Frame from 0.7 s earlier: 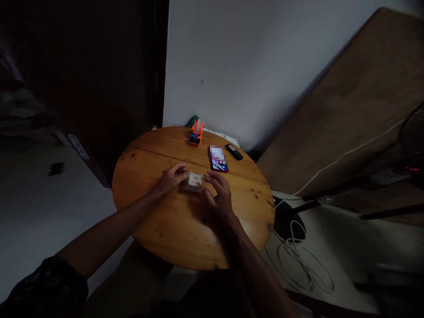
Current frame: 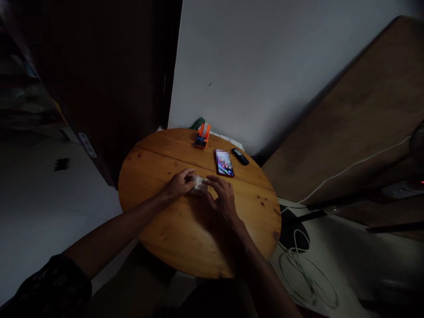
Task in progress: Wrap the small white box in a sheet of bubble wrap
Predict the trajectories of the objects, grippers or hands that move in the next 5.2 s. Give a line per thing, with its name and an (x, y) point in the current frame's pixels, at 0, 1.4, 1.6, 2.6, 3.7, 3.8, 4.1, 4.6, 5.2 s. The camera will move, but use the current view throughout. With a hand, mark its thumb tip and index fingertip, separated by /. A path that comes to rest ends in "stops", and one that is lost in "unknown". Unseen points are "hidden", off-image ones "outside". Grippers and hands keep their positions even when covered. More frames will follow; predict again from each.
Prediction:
small white box: (198, 184) (193, 202) (195, 201) (195, 199) stops
bubble wrap sheet: (197, 185) (199, 186) (200, 189) (202, 189) (192, 182) (192, 184) (194, 185) (191, 193) (188, 189)
left hand: (195, 183)/(197, 171) (195, 183)/(196, 169) (195, 182)/(196, 170) (198, 181)/(190, 178) (175, 166)/(174, 163) (176, 166)/(176, 164) (192, 198)/(193, 194) (189, 215)/(194, 209) (189, 226)/(197, 183)
right hand: (204, 188)/(202, 184) (217, 148)/(216, 153) (214, 164)/(217, 170) (212, 177)/(210, 182) (220, 178)/(218, 178) (220, 178)/(218, 178) (220, 178)/(219, 178) (219, 181)/(219, 176) (194, 203)/(192, 185)

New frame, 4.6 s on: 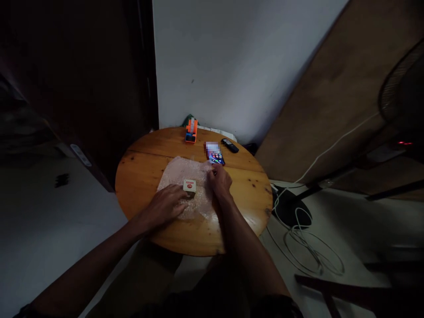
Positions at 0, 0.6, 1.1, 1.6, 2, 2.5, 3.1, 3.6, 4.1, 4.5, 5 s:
small white box: (189, 187) (190, 188) (231, 180) (233, 181) (233, 181) (233, 181) (230, 184) (216, 179) (194, 174) (196, 177) (195, 180)
left hand: (185, 205)/(189, 200) (187, 216)/(189, 176) (188, 225)/(195, 195) (189, 225)/(195, 196) (190, 218)/(195, 187) (194, 202)/(197, 187) (200, 212)/(200, 191) (199, 213)/(202, 193) (201, 213)/(206, 188) (190, 194)/(192, 185) (185, 198)/(186, 176)
right hand: (211, 172)/(211, 167) (189, 195)/(185, 178) (231, 182)/(233, 172) (194, 189)/(187, 185) (197, 178)/(194, 172) (201, 179)/(198, 175) (227, 182)/(231, 169) (213, 172)/(211, 168) (194, 165)/(194, 169) (197, 169)/(197, 173) (191, 185)/(191, 167)

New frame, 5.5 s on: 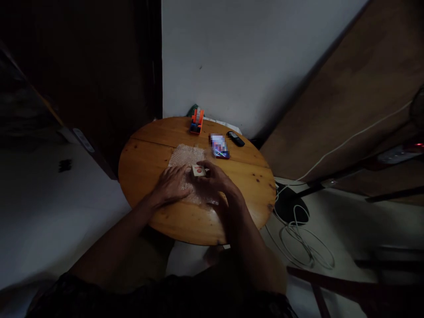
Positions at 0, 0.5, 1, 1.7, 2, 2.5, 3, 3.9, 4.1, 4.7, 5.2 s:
bubble wrap sheet: (191, 174) (191, 174) (191, 174) (191, 174) (191, 174) (191, 175) (195, 163) (194, 169) (194, 170) (192, 167) (189, 167)
left hand: (188, 189)/(188, 165) (187, 189)/(187, 163) (188, 189)/(188, 163) (187, 189)/(188, 163) (178, 199)/(183, 190) (179, 196)/(180, 199) (186, 167)/(183, 168) (190, 173)/(188, 175) (190, 174)/(189, 173) (182, 171)/(180, 165) (171, 176)/(169, 176)
right hand: (198, 180)/(196, 165) (194, 180)/(193, 166) (193, 180)/(194, 167) (193, 180)/(193, 166) (194, 182)/(193, 161) (195, 180)/(193, 163) (202, 174)/(200, 165) (200, 174)/(202, 175) (201, 173)/(202, 173) (191, 185)/(186, 179) (186, 184)/(185, 177)

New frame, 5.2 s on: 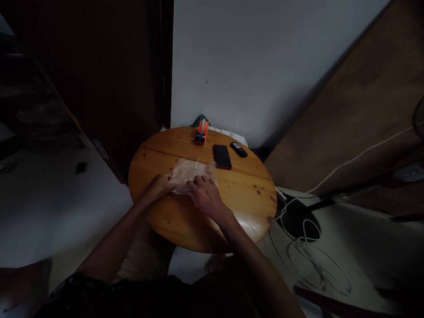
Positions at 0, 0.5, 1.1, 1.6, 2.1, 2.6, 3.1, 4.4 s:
bubble wrap sheet: (192, 176) (192, 175) (200, 174) (200, 184) (200, 181) (198, 176) (198, 174) (198, 179)
left hand: (175, 184)/(174, 183) (180, 178)/(175, 173) (193, 183)/(195, 181) (195, 188)/(193, 189) (196, 190)/(198, 189) (198, 189)/(201, 188) (197, 189)/(201, 172) (196, 189)/(203, 178)
right hand: (189, 192)/(188, 185) (189, 191)/(187, 185) (202, 193)/(194, 185) (215, 191)/(223, 185) (209, 191)/(212, 180) (200, 181)/(203, 174) (201, 187)/(198, 174) (202, 177)/(199, 170)

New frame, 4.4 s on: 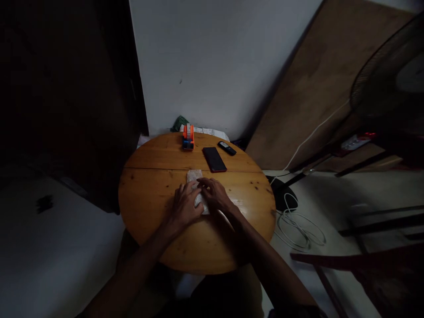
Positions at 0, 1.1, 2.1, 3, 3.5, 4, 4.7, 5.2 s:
small white box: hidden hidden (196, 208) (197, 205) (198, 205) (196, 199) (196, 195) (195, 194)
bubble wrap sheet: (197, 190) (197, 192) (196, 207) (196, 200) (198, 200) (195, 197) stops
left hand: (199, 203)/(203, 189) (195, 204)/(198, 196) (190, 217)/(196, 200) (194, 197)/(195, 192) (193, 192)/(192, 189) (193, 196)/(188, 181) (193, 194)/(188, 178) (192, 191)/(188, 177)
right hand: (201, 187)/(195, 181) (199, 181)/(204, 181) (205, 213)/(197, 209) (198, 192)/(199, 191) (197, 185)/(198, 190) (197, 187)/(192, 189) stops

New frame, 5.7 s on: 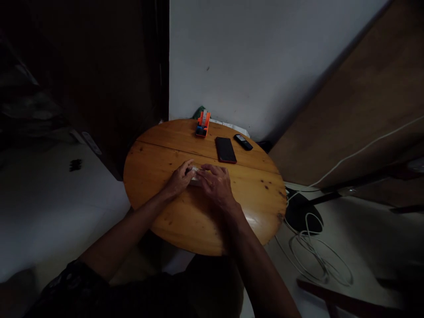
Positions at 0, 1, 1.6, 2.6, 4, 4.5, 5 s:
small white box: (196, 178) (199, 176) (199, 176) (197, 176) (200, 182) (201, 181) (197, 195)
bubble wrap sheet: (196, 178) (198, 177) (199, 176) (197, 177) (203, 178) (203, 177) (203, 183)
left hand: (193, 171)/(194, 160) (196, 174)/(194, 159) (196, 173)/(195, 160) (191, 172)/(189, 159) (197, 190)/(198, 161) (199, 191)/(198, 160) (201, 183)/(203, 176)
right hand: (199, 175)/(195, 173) (202, 178)/(202, 171) (200, 179)/(197, 173) (205, 174)/(202, 171) (224, 161)/(219, 164) (208, 169)/(210, 174) (217, 162)/(216, 168)

